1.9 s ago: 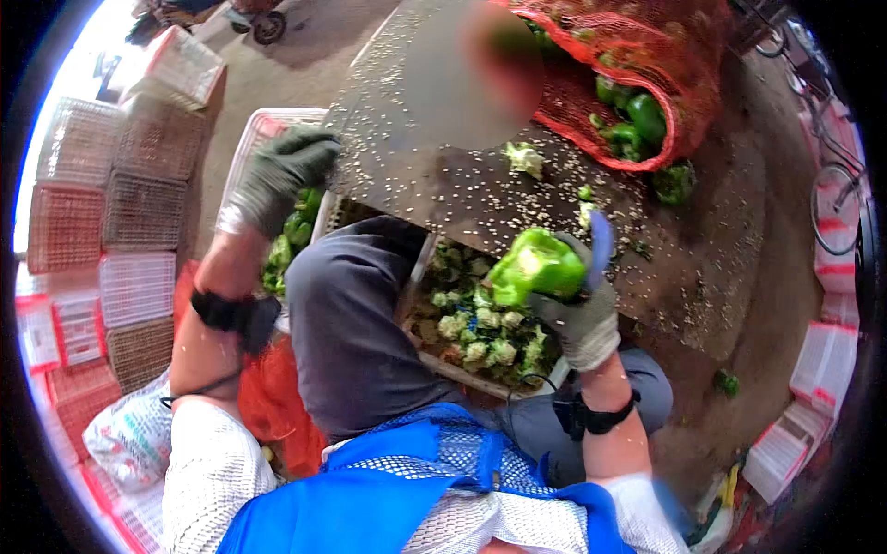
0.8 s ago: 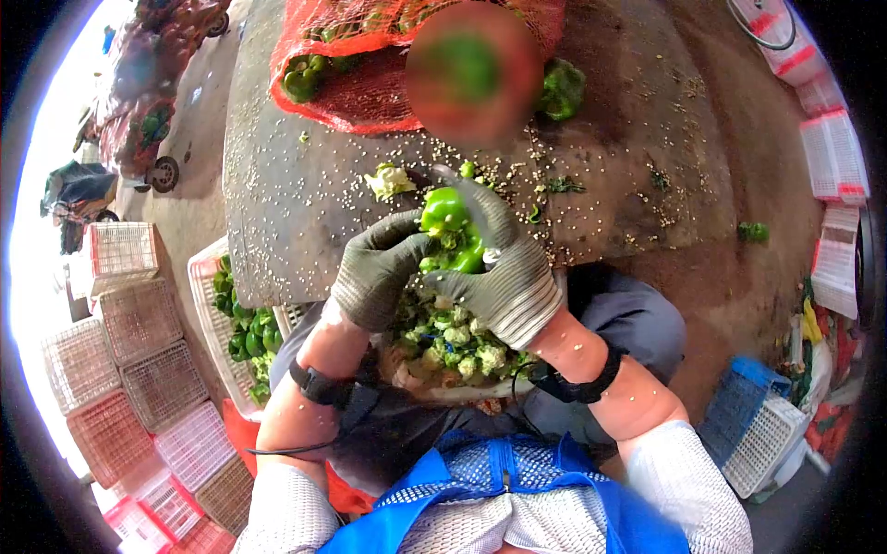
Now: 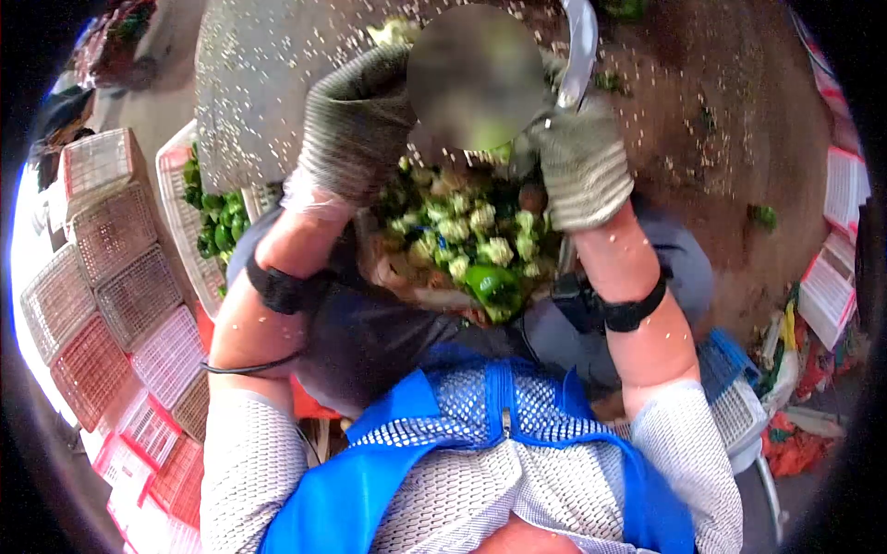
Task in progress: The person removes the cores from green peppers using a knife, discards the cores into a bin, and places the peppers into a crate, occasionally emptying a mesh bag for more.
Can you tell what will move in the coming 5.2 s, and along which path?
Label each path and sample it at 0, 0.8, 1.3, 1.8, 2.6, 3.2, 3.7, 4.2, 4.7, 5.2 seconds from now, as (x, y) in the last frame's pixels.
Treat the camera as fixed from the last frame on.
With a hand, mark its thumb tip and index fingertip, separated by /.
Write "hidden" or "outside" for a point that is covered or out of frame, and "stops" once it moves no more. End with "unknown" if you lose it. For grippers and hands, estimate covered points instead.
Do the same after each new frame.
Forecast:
curved knife: (572, 83) (600, 144) (569, 224) (558, 229) (561, 234) (566, 234) (589, 131) (586, 110) (585, 140) (578, 144)
cut green pepper: (495, 288) hidden hidden hidden hidden hidden hidden (527, 263) (525, 262) (411, 262)
left hand: (444, 82)/(444, 67) (449, 252)/(470, 243) (414, 257)/(417, 249) (446, 324)/(451, 316) (439, 302)/(441, 301) (411, 236)/(432, 213) (484, 256)/(470, 272) (497, 255)/(519, 256) (518, 239)/(537, 247) (389, 181)/(368, 111)
right hand: (509, 89)/(512, 48) (567, 109)/(565, 89) (560, 125)/(553, 108) (547, 140)/(537, 134) (542, 144)/(536, 127) (541, 142)/(534, 117) (530, 136)/(525, 106) (527, 133)/(525, 106) (528, 144)/(517, 121) (496, 193)/(516, 94)

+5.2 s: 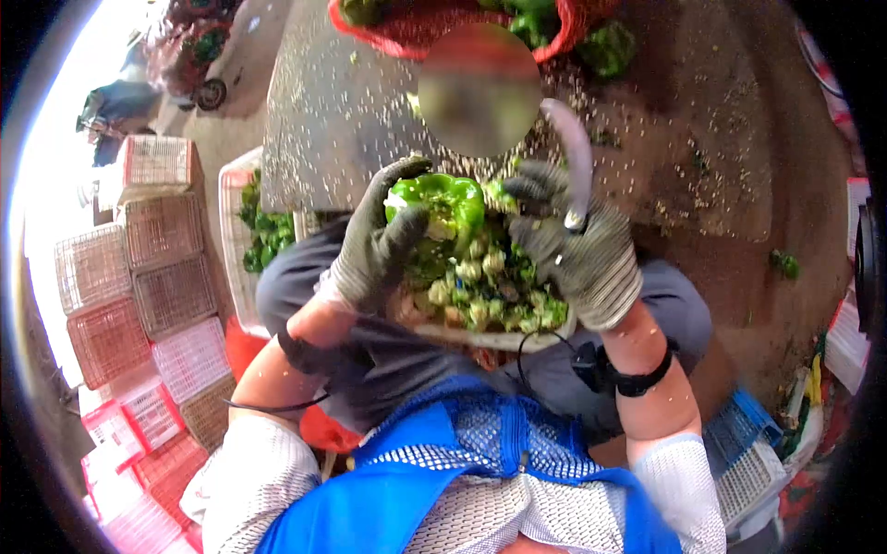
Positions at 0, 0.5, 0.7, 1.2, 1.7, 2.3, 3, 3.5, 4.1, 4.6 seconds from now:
curved knife: (577, 194) (557, 152) (529, 141) (533, 135) (533, 130) (552, 133) (566, 128) (555, 152) (568, 157) (540, 177)
cut green pepper: (438, 215) (508, 147) (475, 147) (491, 134) (500, 162) (511, 141) (510, 114) (519, 166) (529, 174) (492, 220)
left hand: (432, 214)/(420, 163) (504, 109)/(497, 108) (443, 73)/(479, 93) (469, 92)/(452, 76) (458, 91)/(478, 117) (504, 155)/(510, 170) (499, 145)/(498, 112) (518, 209)/(534, 179) (534, 206)/(543, 184) (487, 279)/(515, 267)
right hand: (510, 229)/(532, 156) (475, 188)/(537, 97) (459, 183)/(506, 94) (451, 184)/(506, 104) (479, 177)/(503, 85) (506, 166)/(529, 112) (490, 179)/(559, 82) (507, 220)/(544, 123) (524, 212)/(543, 143) (505, 232)/(509, 147)

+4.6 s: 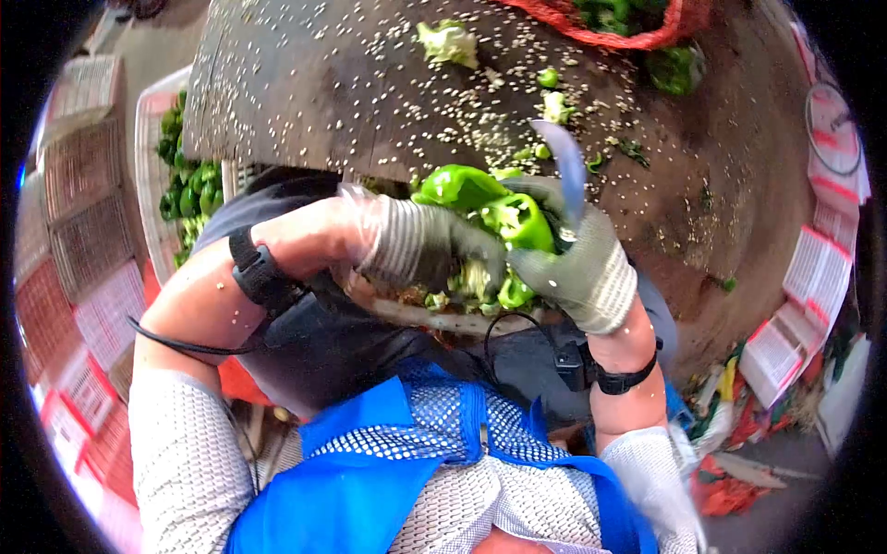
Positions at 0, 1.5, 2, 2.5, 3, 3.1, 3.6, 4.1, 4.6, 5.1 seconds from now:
curved knife: (570, 187) (684, 177) (633, 190) (44, 372) (97, 294) (157, 240) (727, 255) (760, 300) (757, 288) (736, 268)
cut green pepper: (492, 219) (615, 191) (557, 201) (100, 387) (105, 283) hidden hidden hidden hidden hidden
green bell pepper: (675, 68) (675, 68) (675, 68) (675, 68) (675, 68) (675, 68) (675, 68) (675, 68) (673, 45) (569, 89)
pale pepper core: (448, 43) (448, 43) (448, 43) (448, 43) (448, 43) (448, 43) (483, 36) hidden hidden hidden
left hand: (472, 289)/(504, 276) (444, 112)/(449, 84) (74, 309)/(59, 259) (175, 464)/(101, 384) (94, 288)/(91, 277) (111, 255)/(96, 240) (510, 43)/(514, 7) (522, 292)/(563, 276) (687, 74)/(684, 46) outside/(617, 40)
right hand: (510, 242)/(537, 135) (627, 193)/(631, 138) (581, 210)/(561, 178) (101, 402)/(95, 314) (119, 363)/(86, 273) (156, 340)/(150, 270) (703, 251)/(681, 215) (754, 312)/(746, 272) (745, 293)/(738, 268) (715, 281)/(698, 242)

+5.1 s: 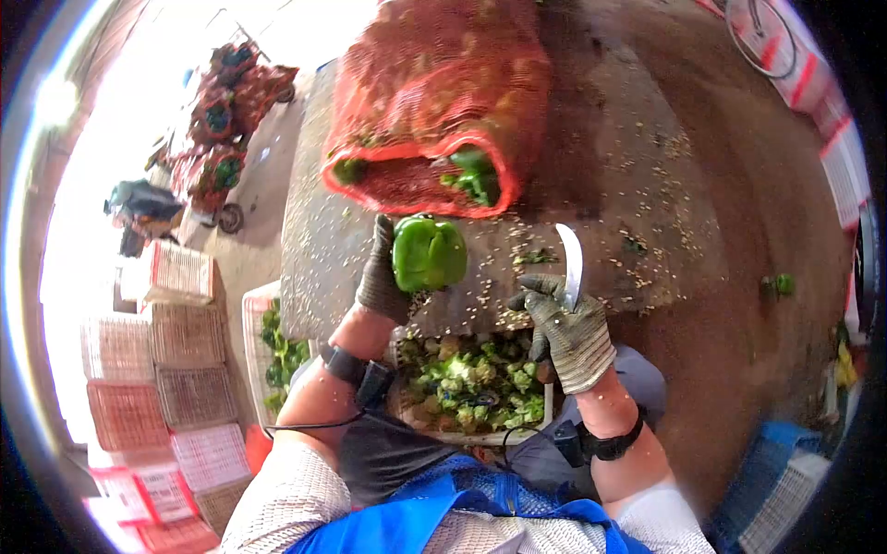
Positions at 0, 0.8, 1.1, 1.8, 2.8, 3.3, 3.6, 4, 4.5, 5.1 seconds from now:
curved knife: (572, 277) (415, 297) (425, 305) (451, 299) (432, 270) (468, 264) (456, 282) (451, 292) (470, 280) (466, 275)
green bell pepper: (428, 253) (382, 281) (388, 281) (383, 260) (410, 280) (435, 292) (426, 313) (421, 313) (435, 308) (434, 293)
left hand: (377, 217)/(428, 218) (395, 306)/(369, 246) (402, 303)/(364, 236) (350, 233)/(383, 237) (368, 241)/(397, 241) (290, 235)/(331, 226) (230, 287)/(239, 284) (408, 329)/(412, 301) (438, 327)/(448, 312) (403, 320)/(418, 316)
right hand: (531, 297)/(524, 284) (396, 327)/(392, 326) (403, 328)/(400, 330) (421, 325)/(435, 281) (397, 293)/(418, 235) (432, 300)/(445, 275) (416, 326)/(441, 273) (411, 328)/(441, 266) (429, 305)/(452, 259) (431, 300)/(440, 276)

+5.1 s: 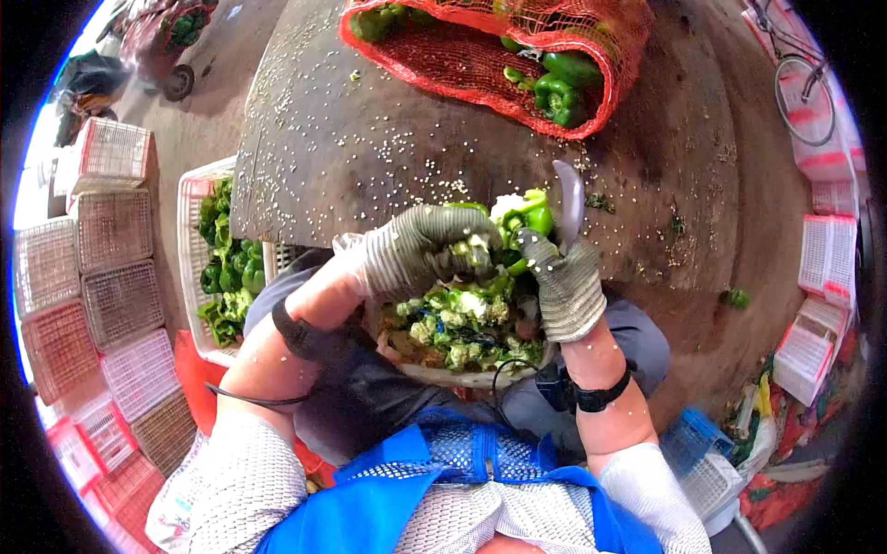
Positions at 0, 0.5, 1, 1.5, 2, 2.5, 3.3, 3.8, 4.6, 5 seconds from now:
curved knife: (570, 215) (534, 224) (532, 239) (589, 226) (577, 211) (422, 244) (286, 315) (644, 270) (585, 317) (595, 265)
green bell pepper: (520, 224) (481, 238) (477, 258) (542, 243) (528, 241) (367, 287) hidden hidden hidden hidden
pepper core with stem: hidden hidden hidden (429, 169) (470, 128) stops
left hand: (487, 261)/(494, 253) (482, 276)/(479, 233) (476, 309)/(504, 261) (472, 197)/(462, 147) (500, 283)/(513, 233) (350, 336)/(350, 298) (210, 310)/(196, 288) (467, 175)/(469, 177) (179, 282)/(175, 265) (483, 277)/(508, 283)
right hand: (517, 234)/(520, 201) (488, 247)/(501, 194) (474, 273)/(477, 221) (557, 234)/(544, 207) (550, 223)/(527, 220) (394, 279)/(378, 227) (264, 353)/(265, 312) (598, 278)/(575, 251) (523, 339)/(507, 300) (538, 291)/(521, 265)

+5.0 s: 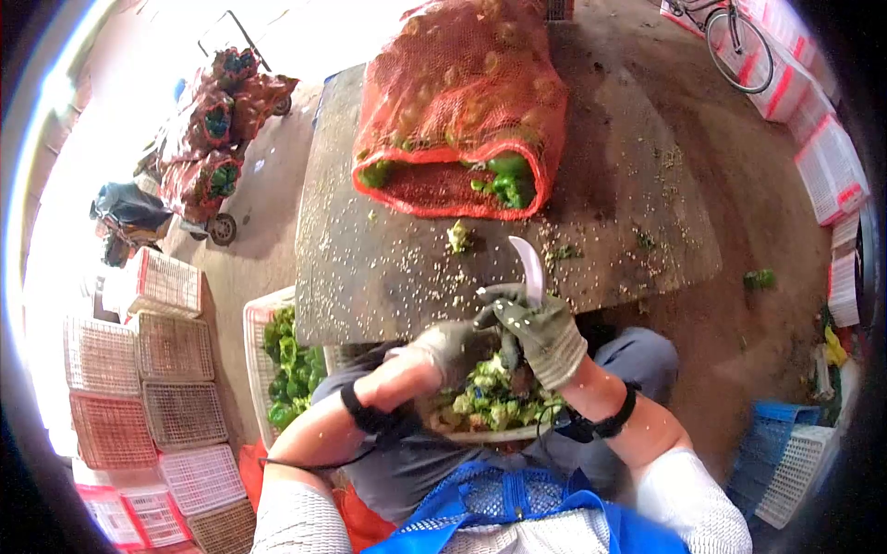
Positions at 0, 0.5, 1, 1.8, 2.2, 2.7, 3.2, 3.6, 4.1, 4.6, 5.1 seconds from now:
curved knife: (534, 280) (574, 251) (577, 254) (518, 245) (495, 256) (485, 266) (473, 283) (503, 274) (506, 255) (528, 251) (535, 246)
lobed green bell pepper: (509, 166) (518, 172) (473, 262) (463, 262) (449, 259) (445, 244) (461, 238) (428, 245) (476, 279) (493, 289) (510, 286)
left hand: (481, 324)/(503, 327) (531, 172)/(533, 140) (457, 211)/(501, 235) (478, 267)/(459, 236) (459, 270)/(440, 234) (443, 254)/(424, 228) (441, 247)/(437, 227) (412, 233)/(413, 231) (467, 280)/(456, 255) (472, 264)/(477, 265) (399, 237)/(403, 231)
right hand: (499, 307)/(487, 297) (559, 270)/(547, 265) (558, 278)/(548, 268) (487, 265)/(488, 245) (468, 287)/(475, 246) (465, 285)/(467, 262) (458, 298)/(453, 297) (475, 302)/(489, 253) (476, 290)/(488, 233) (497, 286)/(508, 234) (507, 277)/(500, 272)

